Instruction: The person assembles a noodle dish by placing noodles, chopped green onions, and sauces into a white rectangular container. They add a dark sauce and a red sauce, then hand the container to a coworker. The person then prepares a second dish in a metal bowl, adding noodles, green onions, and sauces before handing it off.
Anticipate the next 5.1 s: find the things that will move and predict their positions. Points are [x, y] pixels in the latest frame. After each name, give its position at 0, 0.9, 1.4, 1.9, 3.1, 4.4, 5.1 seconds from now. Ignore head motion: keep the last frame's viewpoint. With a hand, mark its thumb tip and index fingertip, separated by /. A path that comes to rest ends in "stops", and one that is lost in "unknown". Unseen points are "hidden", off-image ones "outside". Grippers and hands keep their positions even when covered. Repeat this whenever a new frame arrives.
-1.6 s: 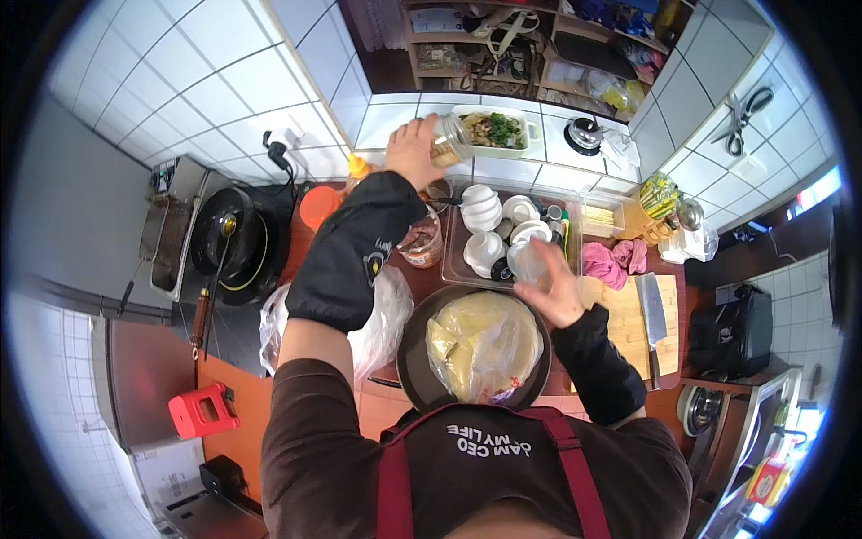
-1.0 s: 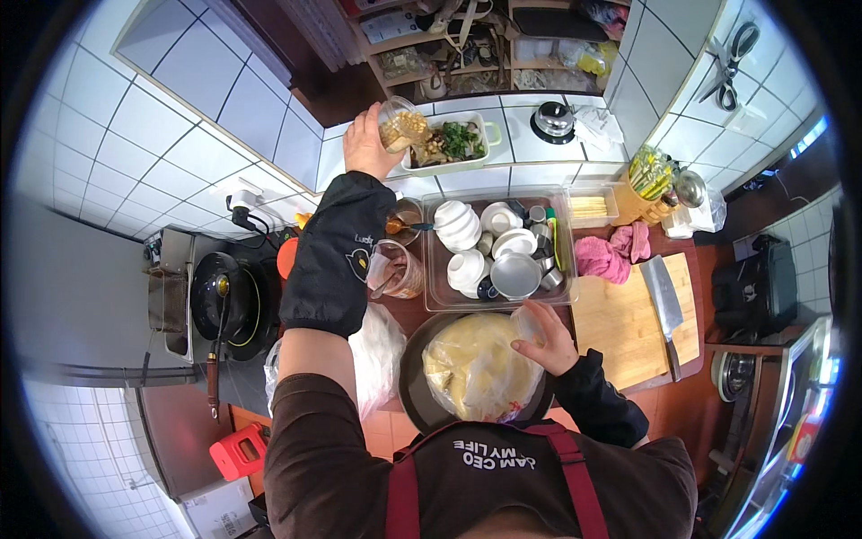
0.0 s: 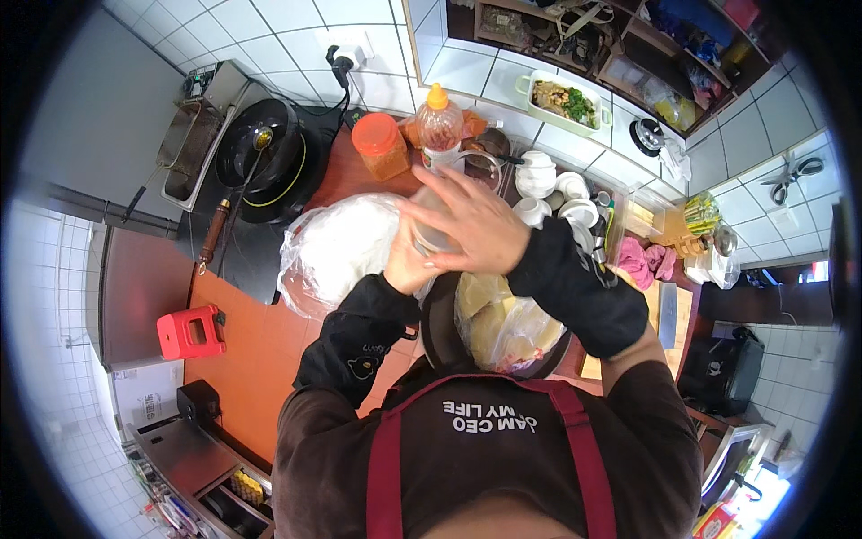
small clear jar of peanuts: [428, 232] [397, 172] stops
round translucent plastic lid: [432, 218] [420, 174] stops
large clear plastic tub of diced ham: [474, 178] [475, 191] [465, 251] [481, 267] [487, 258] [497, 224] [507, 222]
metal spoon: hidden [481, 218] [501, 281] [515, 299] hidden [552, 284] [571, 256]
spoonful of pink ham cubes: hidden hidden hidden hidden hidden [512, 253] [523, 232]
left hand: [464, 260]/[426, 190] [416, 192]/[369, 173] [404, 239]/[448, 223] [417, 248]/[451, 222] [424, 228]/[473, 211] [434, 199]/[477, 206] [452, 201]/[497, 204]
right hand: [434, 258]/[404, 202] [504, 183]/[507, 178] [508, 235]/[519, 214] [531, 304]/[526, 288] [545, 318]/[541, 299] [571, 301]/[559, 289] [591, 268]/[579, 262]

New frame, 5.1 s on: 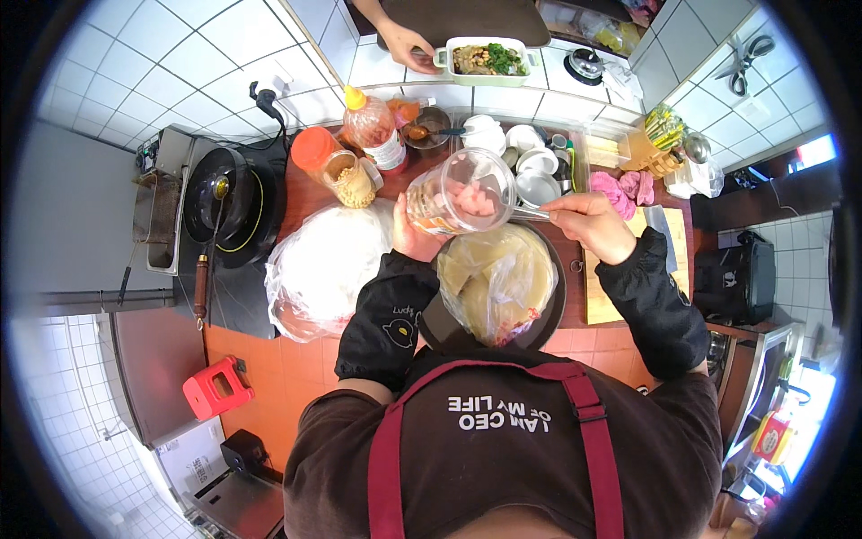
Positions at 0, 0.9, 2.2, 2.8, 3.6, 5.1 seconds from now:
large clear plastic tub of diced ham: [459, 194] [463, 199] [446, 204] [453, 189] [427, 222] [481, 190]
metal spoon: [520, 209] [523, 203] [498, 243] [526, 192] [497, 35] [506, 202]
spoonful of pink ham cubes: [471, 199] [476, 186] [455, 236] [479, 177] [477, 28] [478, 34]
left hand: [399, 191]/[446, 180] [402, 190]/[439, 175] [374, 191]/[407, 177] [392, 193]/[434, 181] [368, 227]/[403, 206] [378, 175]/[374, 174]
right hand: [551, 215]/[538, 212] [559, 210]/[547, 207] [536, 253]/[520, 246] [564, 206]/[549, 197] [507, 44]/[506, 41] [513, 168]/[507, 166]

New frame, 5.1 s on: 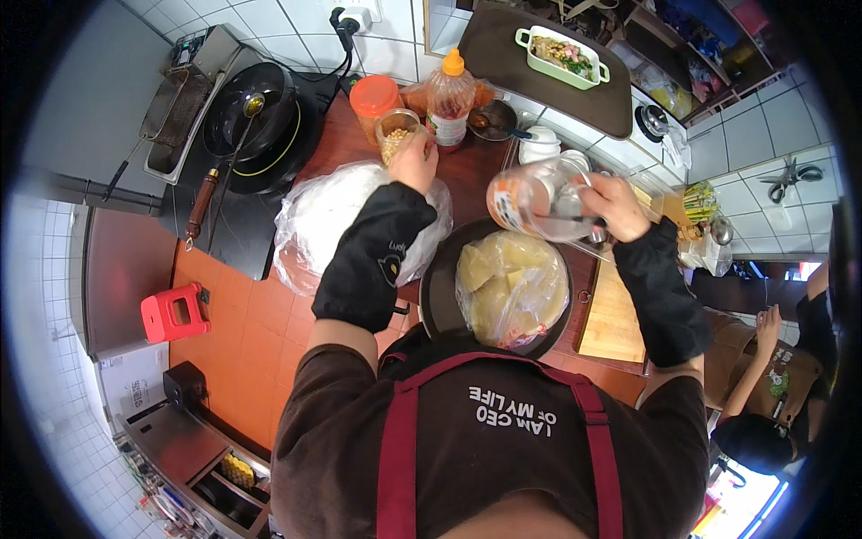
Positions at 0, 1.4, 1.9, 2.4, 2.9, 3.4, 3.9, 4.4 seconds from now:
round translucent plastic lid: [424, 140] [452, 175] [462, 161] [402, 125] [400, 121] stops
large clear plastic tub of diced ham: [541, 199] [476, 149] [476, 149] [476, 151] stops
metal spoon: [566, 220] [491, 145] [491, 145] [491, 145] [491, 145] [491, 145] [491, 145] hidden
left hand: [435, 147]/[430, 144] [442, 204]/[450, 202] [410, 153]/[399, 134] [400, 152]/[385, 126] [388, 133]/[378, 127] [396, 125]/[386, 125] [409, 169]/[406, 151] [549, 244]/[574, 265]
right hand: [582, 191]/[573, 186] [444, 202]/[447, 139] [451, 176]/[456, 131] [395, 143]/[403, 96] [393, 137]/[401, 102] [487, 163]/[491, 160] [532, 229]/[525, 201] [531, 290]/[537, 261]

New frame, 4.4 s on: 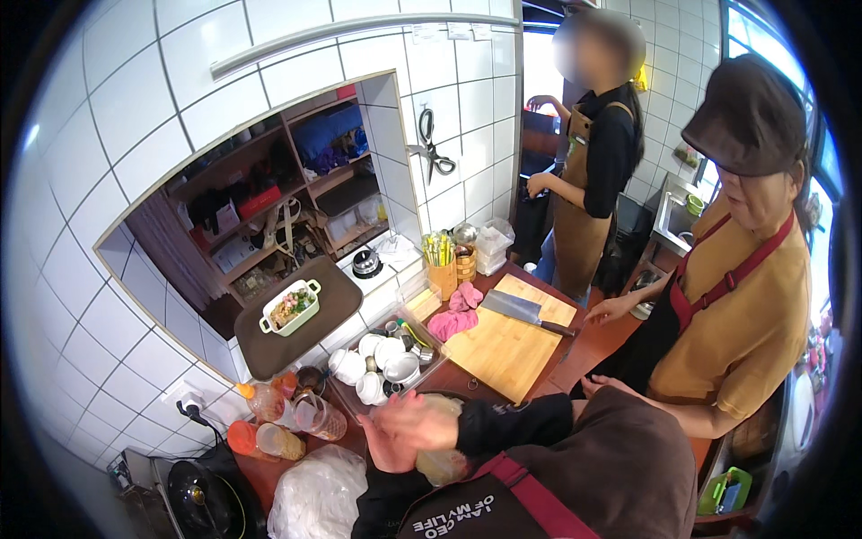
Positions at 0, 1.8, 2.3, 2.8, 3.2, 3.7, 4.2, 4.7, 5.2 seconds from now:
white paper order ticket: [428, 32] [428, 32] [428, 32] [428, 32] [428, 32] [428, 32] [428, 32] [407, 62] [411, 140]
left hand: [365, 411]/[396, 398] [551, 184]/[493, 119] unknown
right hand: [404, 437]/[380, 423] [587, 112]/[596, 75] unknown

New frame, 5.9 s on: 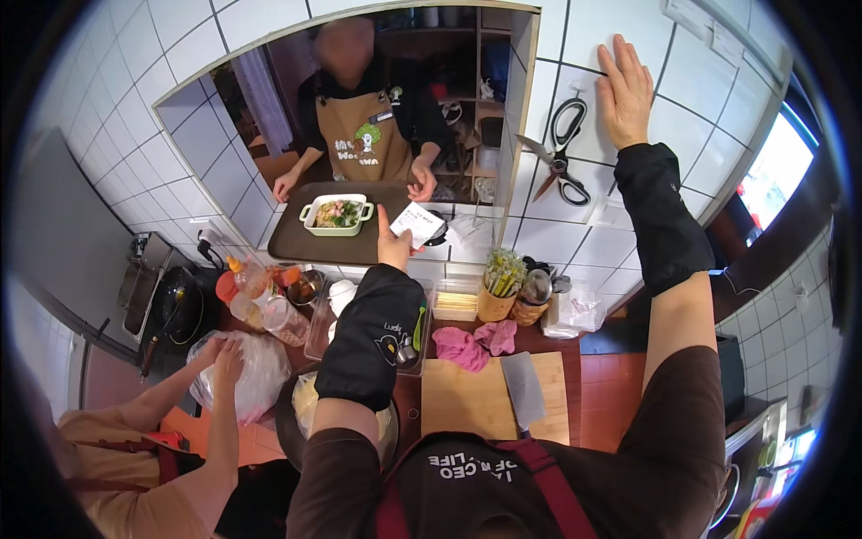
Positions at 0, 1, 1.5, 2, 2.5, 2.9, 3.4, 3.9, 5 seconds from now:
white paper order ticket: [418, 225] [466, 208] [474, 206] [453, 227] [440, 313] [434, 326] [432, 328] [426, 332] [454, 251]
white paper order ticket: [690, 16] [690, 16] [690, 16] [690, 16] [690, 16] [690, 16] [669, 6] outside hidden
white paper order ticket: [727, 44] [727, 44] [727, 44] [727, 44] [727, 44] [722, 44] [711, 37] [670, 9] hidden
left hand: [408, 232]/[377, 207] [461, 202]/[459, 194] [472, 197]/[470, 190] [442, 220]/[442, 209] [424, 308]/[426, 292] [419, 319]/[420, 306] [415, 322]/[417, 309] [412, 326]/[413, 315] [413, 240]/[421, 214]
right hand: [603, 78]/[600, 47] [596, 79]/[595, 46] [589, 86]/[593, 51] [678, 41]/[680, 14] [686, 44]/[681, 14] [704, 61]/[707, 36] [666, 24]/[672, 3] [631, 9]/outside [477, 246]/[478, 249]

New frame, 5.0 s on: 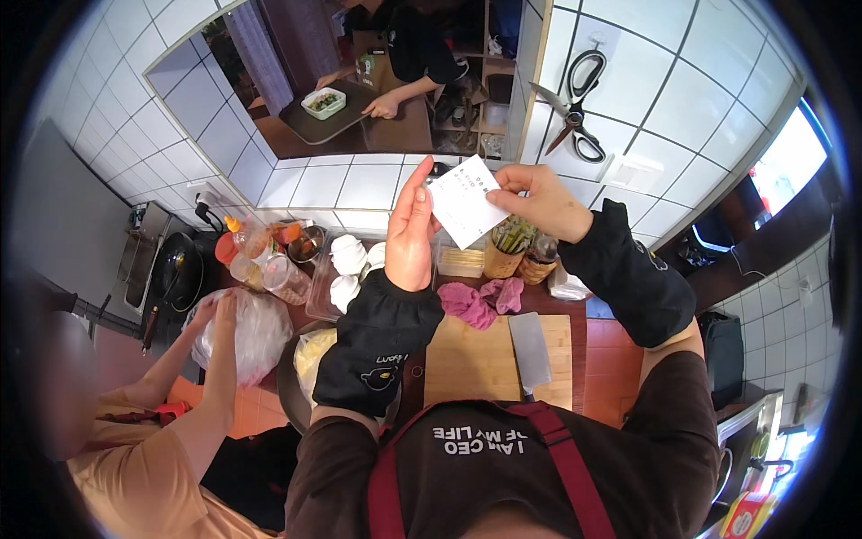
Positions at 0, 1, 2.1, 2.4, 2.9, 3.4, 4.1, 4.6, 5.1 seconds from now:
white paper order ticket: [467, 201] [479, 186] [466, 172] [447, 142] [487, 147] [472, 184] stops
left hand: [422, 189]/[431, 162] [474, 196]/[460, 160] [454, 170]/[456, 161] [437, 141]/[437, 135] [483, 143]/[480, 140] [471, 180]/[465, 173] [417, 395]/[423, 397] [351, 432]/[365, 431] [345, 430]/[353, 435]
right hand: [491, 197]/[492, 200] [498, 189]/[497, 196] [541, 277]/[534, 278] [550, 284]/[543, 284] [535, 302]/[529, 302] [529, 305]/[524, 306] [496, 381]/[493, 374] [437, 419]/[432, 414] [408, 416]/[405, 408]

